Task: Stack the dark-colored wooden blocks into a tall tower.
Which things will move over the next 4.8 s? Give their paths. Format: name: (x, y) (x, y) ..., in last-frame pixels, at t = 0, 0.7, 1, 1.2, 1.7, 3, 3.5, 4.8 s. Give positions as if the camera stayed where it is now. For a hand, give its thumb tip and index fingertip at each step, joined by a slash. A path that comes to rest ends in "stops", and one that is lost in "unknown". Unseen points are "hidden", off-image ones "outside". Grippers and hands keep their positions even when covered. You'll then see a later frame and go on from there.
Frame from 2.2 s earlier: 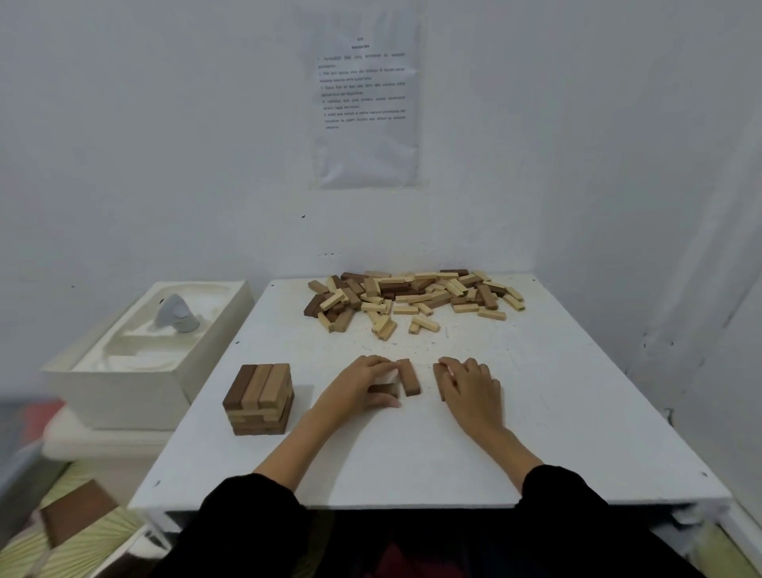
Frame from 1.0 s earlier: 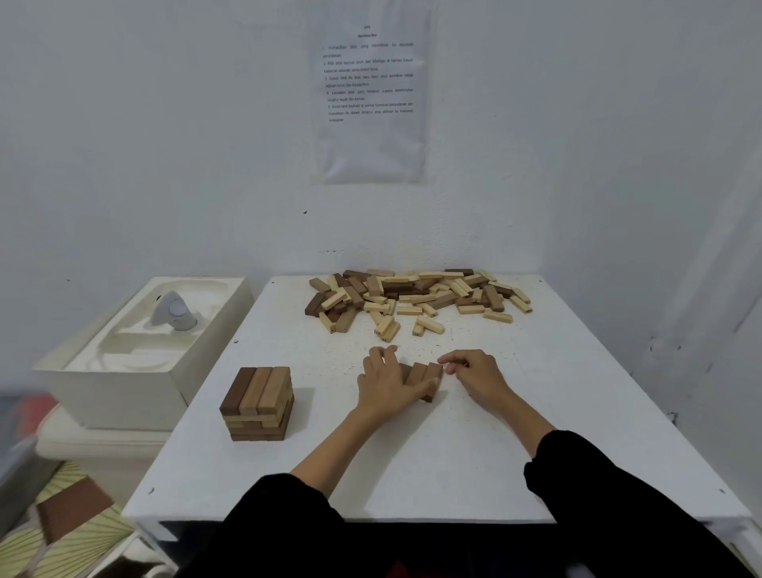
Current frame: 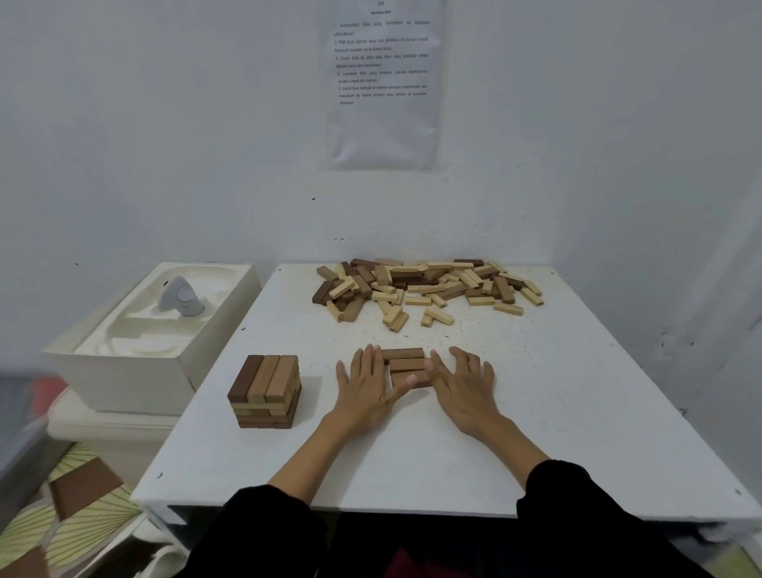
brown wooden block: (402, 354) (404, 353) (405, 353) (406, 354) (408, 356) (408, 359) (409, 355) (271, 352)
brown wooden block: (408, 365) (407, 365) (408, 365) (409, 365) (409, 368) (410, 370) (409, 366) (266, 364)
brown wooden block: (411, 378) (412, 379) (411, 380) (411, 379) (410, 381) (411, 382) (410, 379) (262, 378)
left hand: (410, 376)/(375, 341) (410, 386)/(377, 343) (412, 392)/(382, 332) (409, 388)/(385, 331) (409, 392)/(378, 342) (403, 391)/(393, 352) (402, 393)/(391, 348) (248, 397)/(259, 345)
right hand: (432, 366)/(433, 348) (438, 347)/(449, 343) (415, 379)/(424, 339) (416, 392)/(419, 342) (414, 403)/(433, 349) (417, 396)/(422, 353) (420, 394)/(419, 348) (268, 394)/(291, 346)

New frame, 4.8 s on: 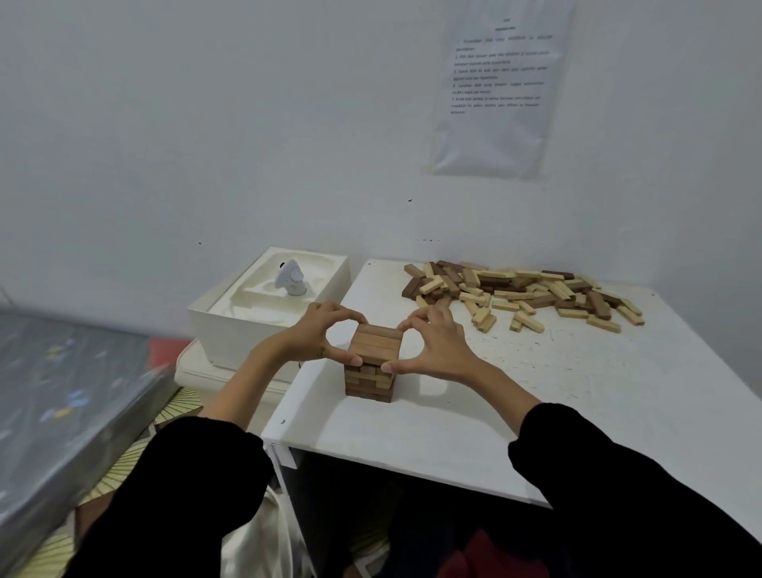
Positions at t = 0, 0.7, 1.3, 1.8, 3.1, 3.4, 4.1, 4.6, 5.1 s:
dark brown wooden block: (412, 287) (412, 287) (412, 287) (412, 287) (412, 287) (409, 288) (403, 288) (390, 285) (390, 282)
left hand: (365, 366)/(369, 324) (358, 366)/(365, 325) (318, 298)/(345, 315) (326, 307)/(367, 328) (407, 298)/(417, 273) (406, 303)/(420, 278) (419, 305)/(421, 281) (409, 294)/(403, 279) (403, 296)/(404, 271)
right hand: (378, 367)/(395, 329) (377, 369)/(393, 329) (412, 323)/(409, 325) (401, 319)/(385, 332) (515, 307)/(504, 293) (461, 288)/(458, 266) (447, 299)/(437, 267) (457, 294)/(435, 270) (452, 285)/(456, 284)

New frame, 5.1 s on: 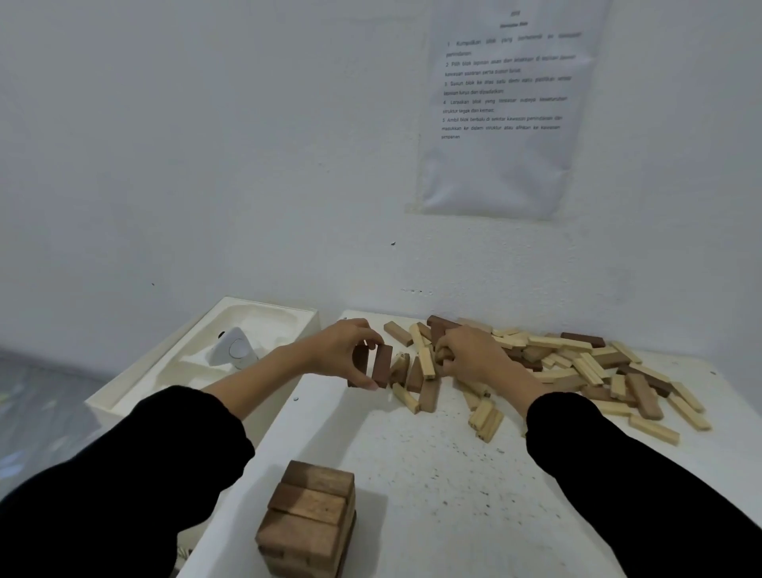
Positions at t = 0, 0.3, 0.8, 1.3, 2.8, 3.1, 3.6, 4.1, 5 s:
dark brown wooden block: (358, 364) (380, 362) (486, 461) outside outside outside outside outside (470, 506)
dark brown wooden block: (382, 365) (407, 364) (525, 469) outside outside outside outside outside (499, 510)
brown wooden block: (442, 354) (464, 351) (570, 483) outside outside outside outside outside (530, 512)
left hand: (375, 385)/(380, 344) (398, 387)/(409, 343) (522, 509)/(520, 427) outside/(526, 518) outside/(512, 516) outside/(514, 515) outside/(507, 516) outside/(517, 548) outside/(492, 469)
right hand: (444, 363)/(449, 361) (467, 358)/(463, 345) (563, 464)/(574, 445) (550, 565)/(563, 549) outside/(536, 536) outside/(529, 531) outside/(531, 525) outside/(524, 540) (506, 556)/(498, 464)

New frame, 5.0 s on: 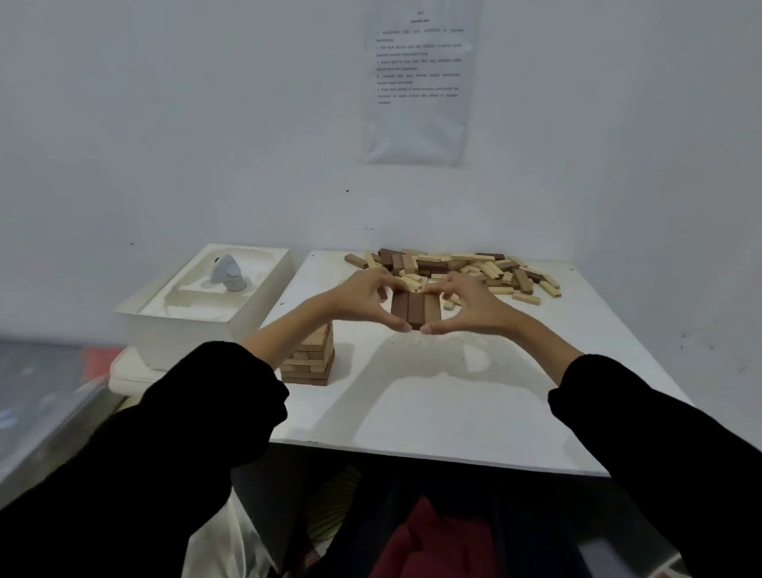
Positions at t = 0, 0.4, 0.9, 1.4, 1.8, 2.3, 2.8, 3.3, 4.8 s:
dark brown wooden block: (399, 307) (308, 304) (281, 323) stops
dark brown wooden block: (416, 309) (325, 304) (297, 323) stops
brown wooden block: (432, 309) (342, 304) (314, 322) (318, 321) (319, 323) (322, 325) (319, 323) stops
left hand: (413, 332)/(413, 294) (318, 323)/(328, 290) (287, 341)/(301, 310) (291, 341)/(305, 309) (291, 346)/(307, 308) (296, 344)/(310, 307) (295, 343)/(308, 309) (295, 346)/(308, 311) (463, 285)/(465, 281)
right hand: (419, 329)/(417, 292) (323, 326)/(329, 289) (296, 339)/(304, 308) (297, 340)/(309, 306) (298, 345)/(308, 304) (315, 346)/(323, 309) (310, 348)/(318, 313) (309, 346)/(317, 309) (519, 286)/(509, 282)

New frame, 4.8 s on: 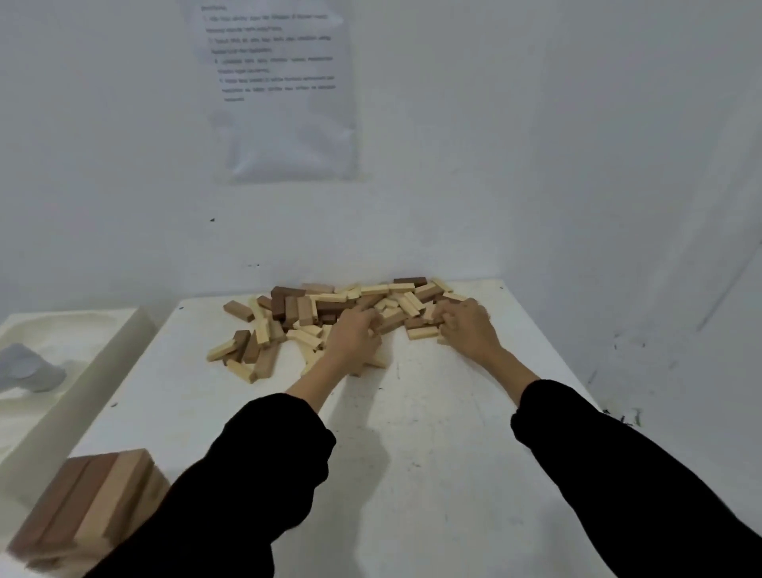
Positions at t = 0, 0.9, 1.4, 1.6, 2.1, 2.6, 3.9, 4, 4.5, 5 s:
tan-brown wooden block: (391, 322) (389, 305) (378, 330) (368, 362) (324, 451) (339, 474) (366, 454) stops
tan-brown wooden block: hidden (438, 316) (458, 302) (426, 350) (382, 446) (369, 475) (370, 469) stops
tan-brown wooden block: (418, 322) (418, 322) (441, 310) (411, 376) (372, 482) (395, 494) (373, 497) (373, 497) (373, 497) (367, 493)
left hand: (377, 333)/(380, 326) (386, 308)/(380, 295) (383, 335)/(374, 322) (375, 368)/(366, 353) (334, 449)/(321, 436) (385, 531)/(339, 431) (370, 519)/(338, 421) (370, 515)/(345, 418) (360, 513)/(327, 424) (376, 520)/(332, 426)
right hand: (444, 326)/(432, 322) (438, 326)/(435, 321) (476, 315)/(463, 301) (425, 361)/(428, 361) (387, 458)/(366, 442) (407, 506)/(380, 463) (380, 520)/(400, 411) (385, 512)/(391, 413) (376, 531)/(409, 423) (362, 528)/(399, 427)

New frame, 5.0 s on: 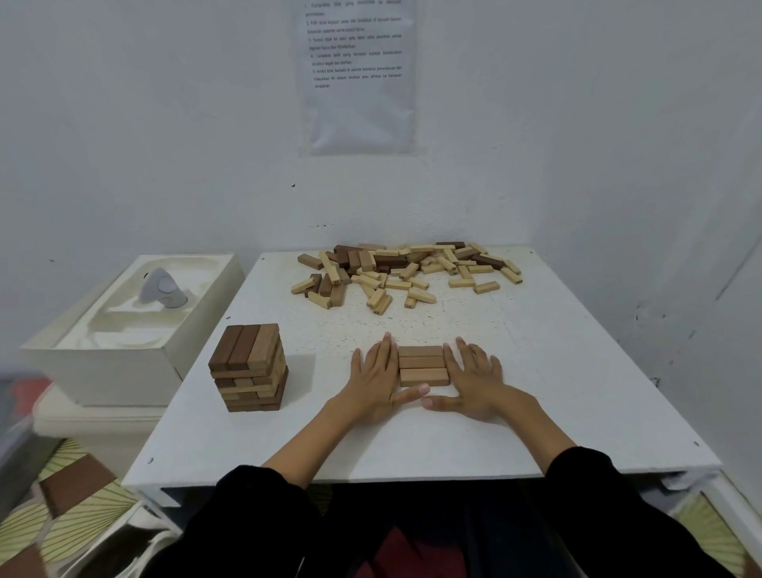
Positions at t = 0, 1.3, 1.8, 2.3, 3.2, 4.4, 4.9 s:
tan-brown wooden block: (421, 352) (400, 286) (280, 299) (250, 321) stops
tan-brown wooden block: (423, 362) (401, 296) (277, 311) (248, 332) stops
tan-brown wooden block: (424, 375) (402, 310) (276, 325) (248, 346) stops
left hand: (433, 387)/(394, 336) (389, 323)/(380, 276) (257, 342)/(263, 294) (227, 364)/(233, 316) (177, 319)/(231, 324) (228, 370)/(239, 323) (195, 323)/(229, 308)
right hand: (420, 401)/(446, 341) (412, 324)/(410, 277) (283, 337)/(294, 290) (249, 357)/(264, 311) (278, 321)/(247, 334) (243, 367)/(261, 312) (253, 352)/(272, 299)

